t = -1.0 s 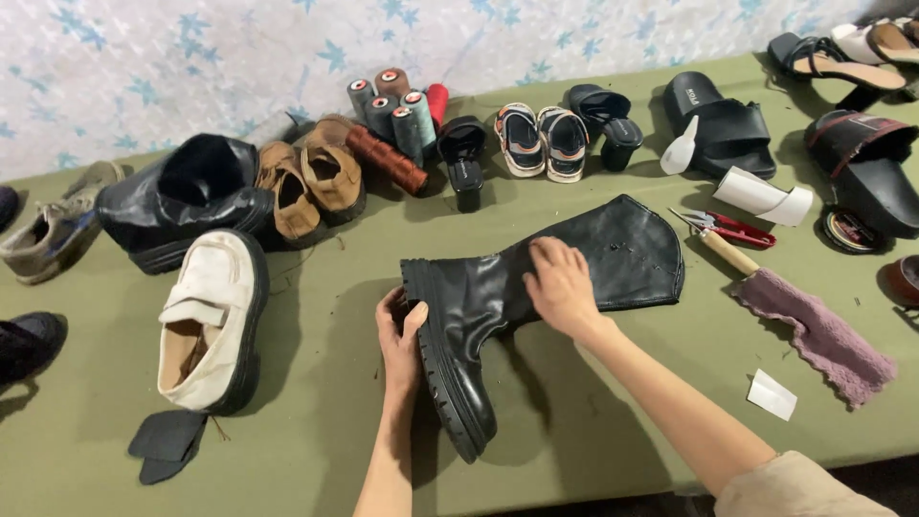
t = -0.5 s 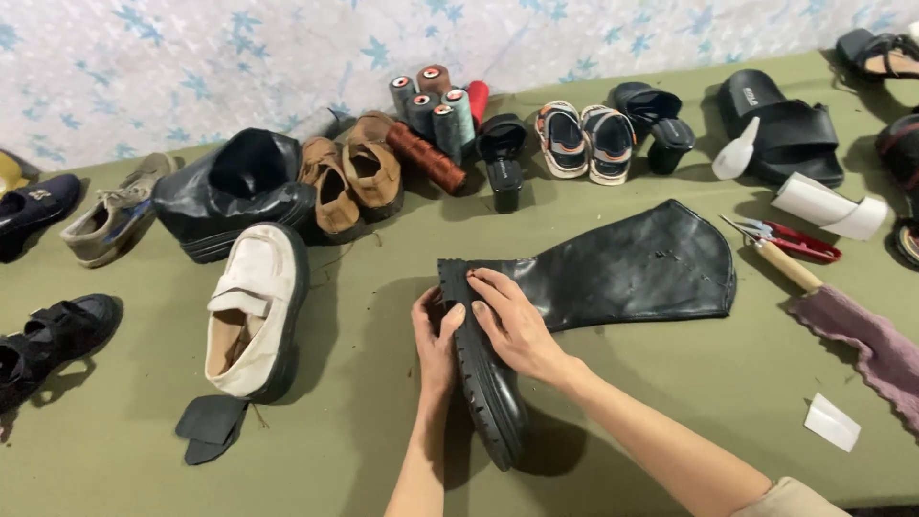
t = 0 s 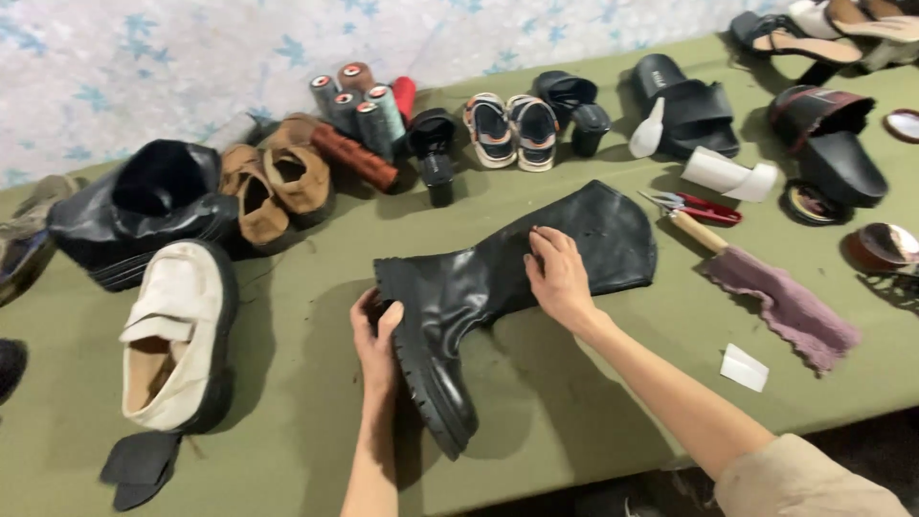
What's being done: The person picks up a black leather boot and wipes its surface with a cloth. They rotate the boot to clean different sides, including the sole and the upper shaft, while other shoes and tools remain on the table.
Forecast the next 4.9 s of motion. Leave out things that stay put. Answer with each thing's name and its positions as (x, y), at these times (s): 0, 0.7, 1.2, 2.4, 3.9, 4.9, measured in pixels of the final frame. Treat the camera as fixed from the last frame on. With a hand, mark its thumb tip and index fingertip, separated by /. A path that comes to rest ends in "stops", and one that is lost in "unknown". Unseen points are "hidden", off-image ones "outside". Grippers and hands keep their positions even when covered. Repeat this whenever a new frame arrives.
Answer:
tall black leather boot: (481, 284) (485, 286) (483, 281) (511, 280) (488, 280) (489, 285)
small brown polishing pad: (536, 233) (904, 230) (872, 242) (450, 283) (498, 262) (600, 251)
right hand: (528, 261)/(532, 240) (902, 233)/(890, 221) (902, 258)/(866, 251) (469, 299)/(446, 275) (526, 282)/(494, 259) (595, 263)/(581, 253)

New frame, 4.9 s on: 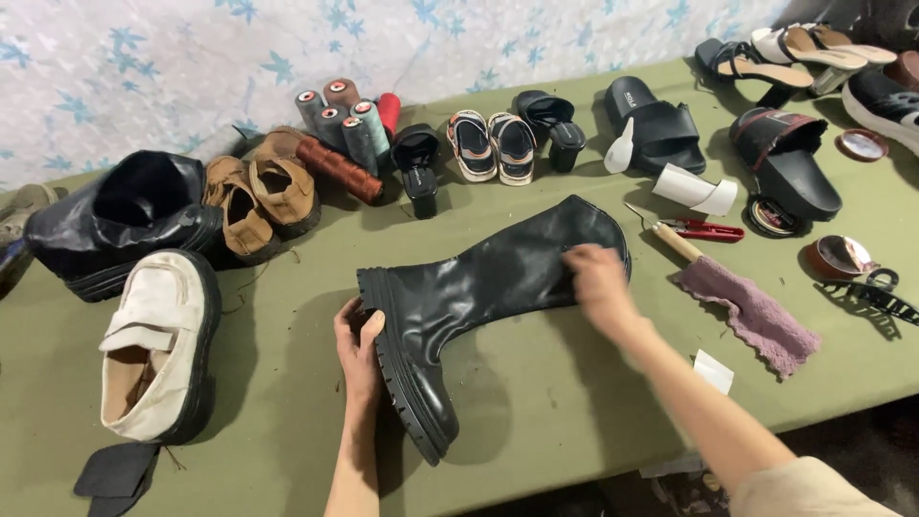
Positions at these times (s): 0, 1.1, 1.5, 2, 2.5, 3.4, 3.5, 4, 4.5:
small brown polishing pad: (574, 258) (512, 282) (596, 284) (677, 240) (834, 248) (593, 219) (589, 228) (554, 223) (520, 224)
right hand: (569, 270)/(556, 260) (525, 281)/(524, 275) (594, 306)/(581, 285) (698, 264)/(674, 243) (862, 255)/(830, 248) (601, 231)/(589, 215) (587, 247)/(586, 228) (558, 232)/(554, 223) (521, 232)/(519, 225)

